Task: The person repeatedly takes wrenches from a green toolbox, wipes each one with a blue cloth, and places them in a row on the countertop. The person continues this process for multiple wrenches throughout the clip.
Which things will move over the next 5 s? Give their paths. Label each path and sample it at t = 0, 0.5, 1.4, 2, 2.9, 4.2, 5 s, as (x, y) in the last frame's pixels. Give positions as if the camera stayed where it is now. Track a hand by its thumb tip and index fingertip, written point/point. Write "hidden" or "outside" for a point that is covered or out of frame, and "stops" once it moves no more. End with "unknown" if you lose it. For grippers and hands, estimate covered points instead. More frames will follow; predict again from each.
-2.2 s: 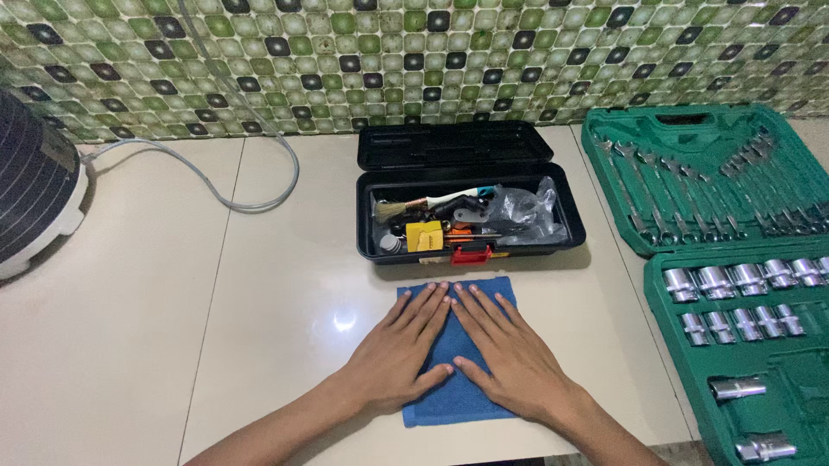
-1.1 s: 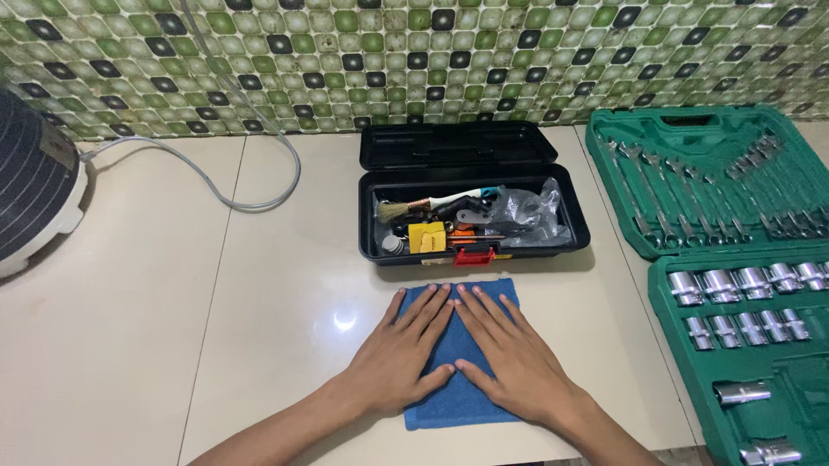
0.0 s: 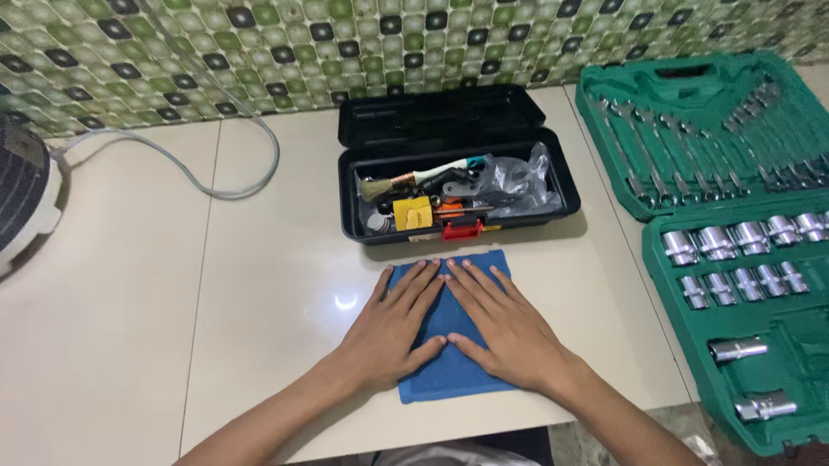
blue cloth: (452, 328) (452, 327) (532, 358) (611, 329) stops
large silver combination wrench: (622, 151) (622, 151) (622, 151) (622, 151) (622, 151) (631, 148) (545, 291)
left hand: (442, 344)/(438, 274) (443, 332)/(438, 275) (450, 276)/(462, 219) (504, 287)/(521, 241) (567, 365)/(589, 307) (571, 366)/(592, 305) (542, 263)/(565, 265)
right hand: (452, 341)/(454, 275) (453, 340)/(454, 276) (535, 379)/(522, 300) (615, 282)/(602, 251) (619, 195)/(633, 191) (626, 177)/(629, 181) (496, 370)/(508, 347)

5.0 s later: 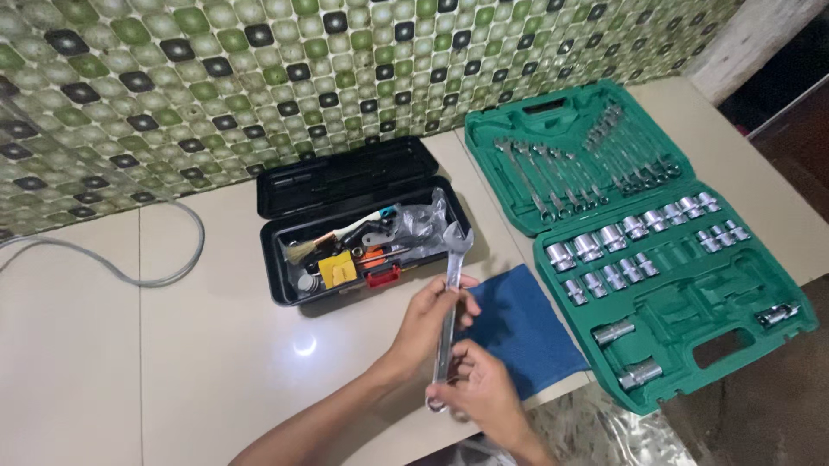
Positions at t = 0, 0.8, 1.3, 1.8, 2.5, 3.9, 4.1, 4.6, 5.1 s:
blue cloth: (521, 333) (510, 329) (444, 321) (492, 294) (491, 347) (428, 426) (427, 444) (437, 442) (438, 450)
large silver combination wrench: (447, 320) (406, 362) (411, 383) (450, 353) (461, 384) (414, 376) (398, 369) (401, 357) (389, 364)
left hand: (453, 289)/(473, 287) (413, 317)/(430, 336) (445, 358)/(458, 355) (449, 362)/(451, 386) (464, 405)/(455, 392) (410, 313)/(439, 317) (373, 293)/(410, 294) (379, 294)/(408, 286) (367, 298)/(402, 286)
right hand: (433, 393)/(443, 368) (504, 328)/(496, 316) (459, 317)/(448, 319) (527, 290)/(510, 279) (500, 323)/(483, 336) (434, 396)/(418, 405) (424, 429)/(419, 436) (438, 431)/(446, 447) (442, 435)/(443, 448)

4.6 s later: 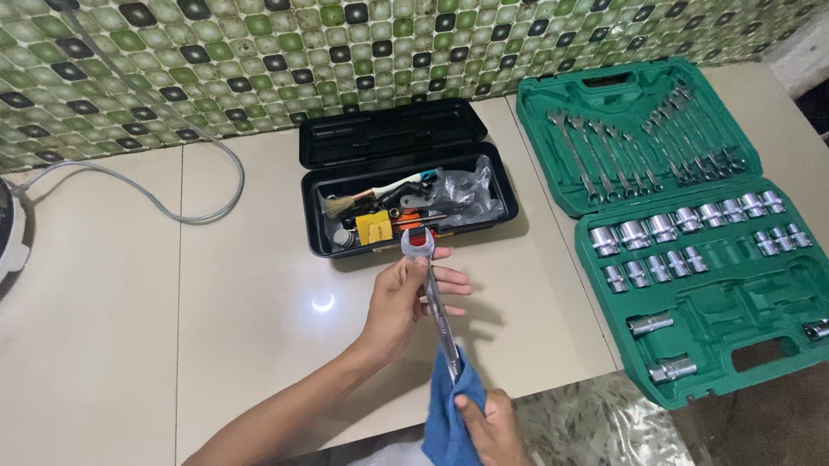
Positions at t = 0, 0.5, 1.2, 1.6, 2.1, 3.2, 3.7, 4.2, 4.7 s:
blue cloth: (452, 409) (455, 415) (485, 329) (506, 343) stops
large silver combination wrench: (440, 318) (435, 321) (380, 349) (349, 343) (316, 361) (311, 355) (217, 369) (169, 373) (196, 358)
left hand: (420, 256)/(448, 252) (412, 256)/(446, 250) (392, 326)/(400, 290) (359, 326)/(354, 287) (331, 343)/(310, 304) (336, 339)/(318, 306) (261, 347)/(253, 318) (227, 349)/(218, 308) (227, 345)/(217, 303)
right hand: (457, 398)/(460, 415) (462, 402)/(461, 415) (492, 330)/(509, 300) (391, 419)/(381, 406) (350, 425)/(344, 416) (349, 431)/(344, 417) (253, 446)/(244, 432) (215, 453)/(210, 437) (379, 375)/(375, 363)

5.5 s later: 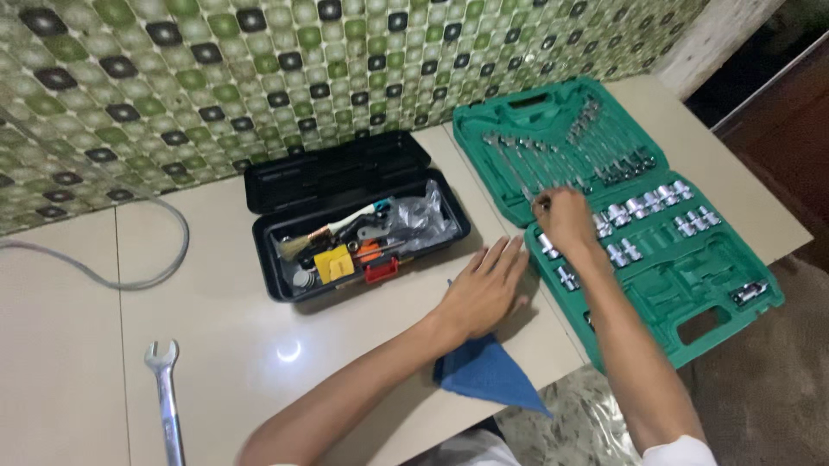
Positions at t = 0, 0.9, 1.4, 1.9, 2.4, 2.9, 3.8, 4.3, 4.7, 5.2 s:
blue cloth: (484, 371) (484, 371) (484, 371) (484, 371) (454, 341) (461, 335) (464, 247) (484, 277) (442, 314) (435, 326)
silver combination wrench: (512, 171) (508, 164) (525, 162) (499, 251) (425, 239) (425, 227) (456, 273) (434, 302) (414, 327) (408, 327)
left hand: (524, 301)/(521, 251) (510, 231)/(513, 205) (509, 231)/(519, 202) (500, 241)/(524, 235) (427, 225)/(437, 221) (432, 230)/(444, 222) (459, 284)/(448, 284) (435, 305)/(445, 303) (419, 335)/(419, 319) (419, 338)/(411, 318)
right hand: (537, 207)/(537, 202) (522, 203)/(535, 203) (535, 190)/(529, 190) (520, 309)/(507, 297) (456, 383)/(458, 353) (459, 383)/(462, 361) (486, 250)/(490, 221) (526, 265)/(494, 244) (464, 306)/(459, 291) (459, 328)/(452, 305)

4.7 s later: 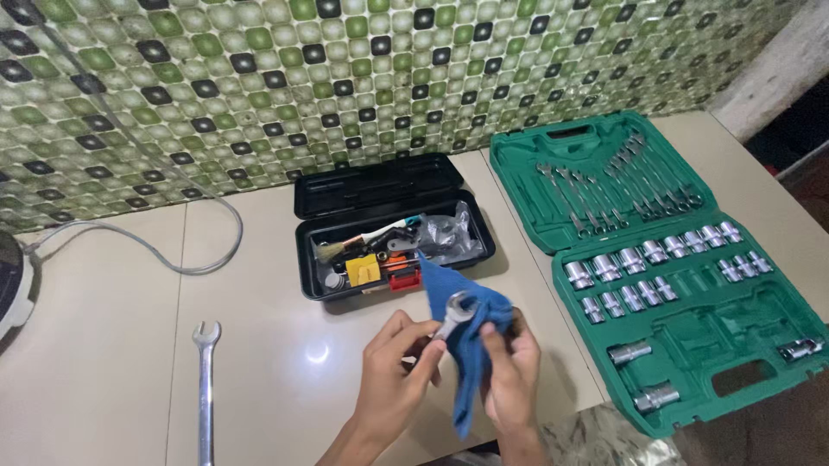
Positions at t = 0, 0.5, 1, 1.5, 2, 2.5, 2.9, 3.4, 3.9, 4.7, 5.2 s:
blue cloth: (469, 330) (461, 340) (483, 337) (470, 341) (490, 343) (453, 343) (450, 349) (479, 349) (446, 359) (446, 357) (455, 371)
silver combination wrench: (439, 337) (433, 336) (425, 340) (412, 333) (440, 355) (460, 369) (461, 373) (481, 381) (457, 368) (470, 356) (471, 364)
left hand: (443, 345)/(445, 330) (442, 348)/(437, 328) (442, 342)/(434, 345) (436, 337)/(424, 340) (442, 362)/(447, 346) (465, 378)/(461, 368) (469, 377)/(465, 365) (465, 399)/(470, 391) (460, 376)/(464, 370) (456, 385)/(463, 385) (453, 401)/(461, 389)
right hand: (490, 324)/(487, 309) (483, 345)/(479, 322) (515, 337)/(505, 331) (518, 332)/(508, 326) (529, 354)/(515, 328) (492, 353)/(484, 339) (480, 354)/(484, 341) (534, 335)/(526, 331) (501, 373)/(471, 341) (491, 358)/(468, 328) (491, 343)/(465, 345)

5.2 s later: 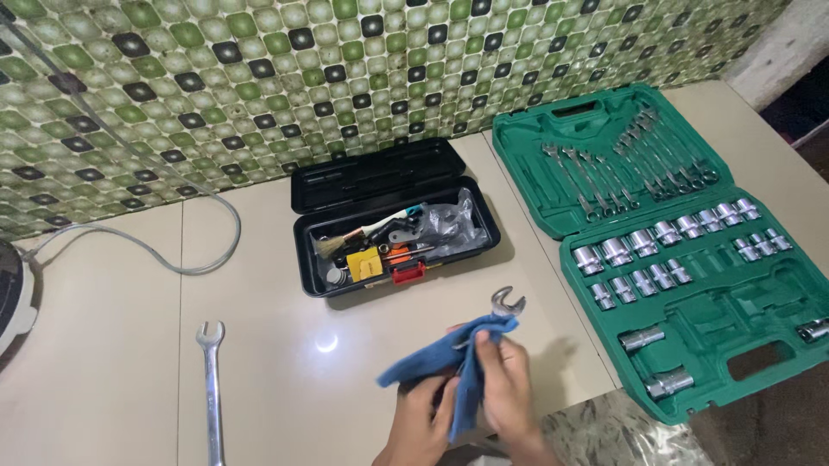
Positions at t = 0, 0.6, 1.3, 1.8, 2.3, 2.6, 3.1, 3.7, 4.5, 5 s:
blue cloth: (453, 360) (488, 323) (459, 363) (459, 402) (450, 419) (469, 409) (464, 396) (499, 350) stops
silver combination wrench: (469, 352) (468, 370) (471, 358) (450, 387) (400, 358) (396, 349) (385, 337) (377, 358) (274, 389) (266, 396)
left hand: (452, 389)/(461, 377) (454, 393)/(456, 389) (461, 389)/(471, 389) (423, 363)/(431, 344) (343, 323)/(381, 311) (321, 325)/(356, 302) (315, 325)/(343, 302) (308, 327)/(332, 304) (256, 351)/(239, 323) (246, 356)/(239, 352)
right hand: (488, 330)/(462, 333) (550, 292)/(520, 288) (480, 338)/(455, 345) (461, 357)/(450, 396) (441, 406)/(428, 398) (457, 385)/(454, 379) (462, 359)/(457, 331) (427, 406)/(427, 375) (300, 458)/(294, 421) (289, 457)/(284, 423)

